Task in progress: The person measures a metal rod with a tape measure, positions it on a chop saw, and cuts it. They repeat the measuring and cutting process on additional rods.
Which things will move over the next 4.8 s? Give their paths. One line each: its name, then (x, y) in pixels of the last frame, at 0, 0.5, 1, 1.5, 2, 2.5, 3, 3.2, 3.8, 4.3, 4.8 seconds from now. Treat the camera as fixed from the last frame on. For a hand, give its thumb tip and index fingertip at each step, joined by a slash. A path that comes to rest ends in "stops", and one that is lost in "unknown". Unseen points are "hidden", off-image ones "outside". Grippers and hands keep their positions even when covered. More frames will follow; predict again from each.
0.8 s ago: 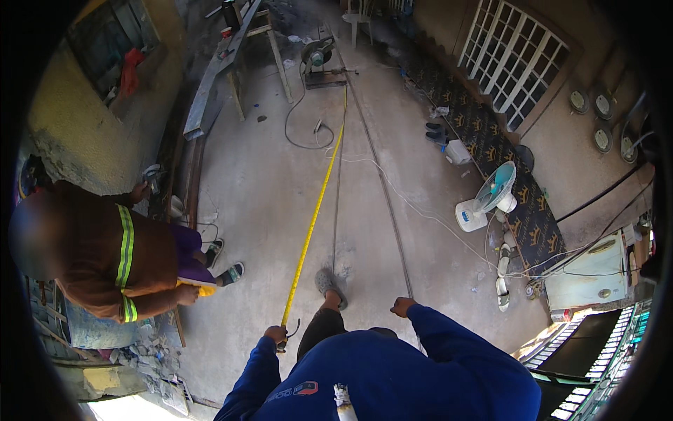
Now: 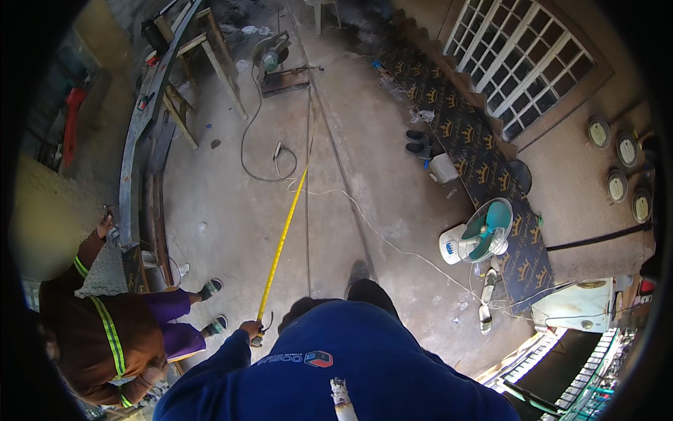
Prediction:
yellow tape measure: (257, 336) (265, 280) (248, 247) (276, 200) (349, 191) (371, 154) (361, 110) (361, 109) (334, 74) (342, 32) (345, 39)
left hand: (260, 321)/(263, 327) (270, 270)/(267, 276) (253, 237)/(250, 249) (282, 190)/(278, 204) (348, 179)/(348, 191) (376, 157)/(374, 164) (353, 106)/(359, 115) (351, 100)/(360, 109) (320, 69)/(327, 73) (327, 50)/(324, 60) (363, 36)/(368, 43)
right hand: (403, 350)/(406, 351) (411, 155)/(413, 156) (417, 183)/(423, 185) (377, 91)/(380, 93) (358, 86)/(359, 87) (335, 53)/(333, 62) (342, 80)/(342, 86) (345, 68)/(344, 74) (375, 60)/(378, 63) (337, 32)/(336, 34) (344, 39)/(342, 40)

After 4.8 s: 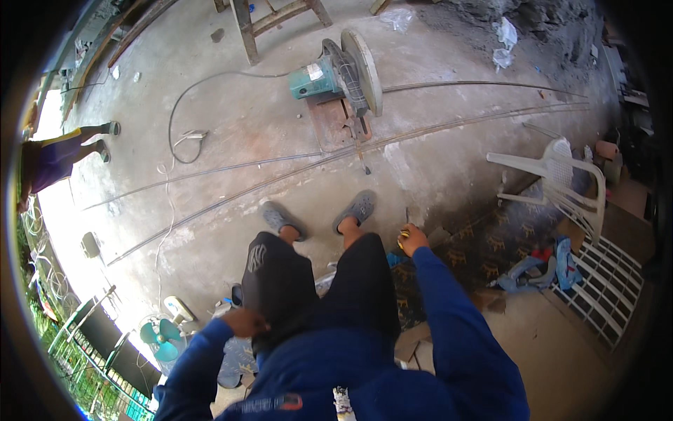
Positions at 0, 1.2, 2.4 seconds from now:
bundle of long steel rods: (331, 159) (331, 159) (345, 160)
left hand: (270, 325)/(262, 323) (280, 192)/(276, 183) (292, 179)/(287, 176)
right hand: (399, 236)/(404, 228) (378, 153)/(380, 147) (382, 150)/(384, 142)

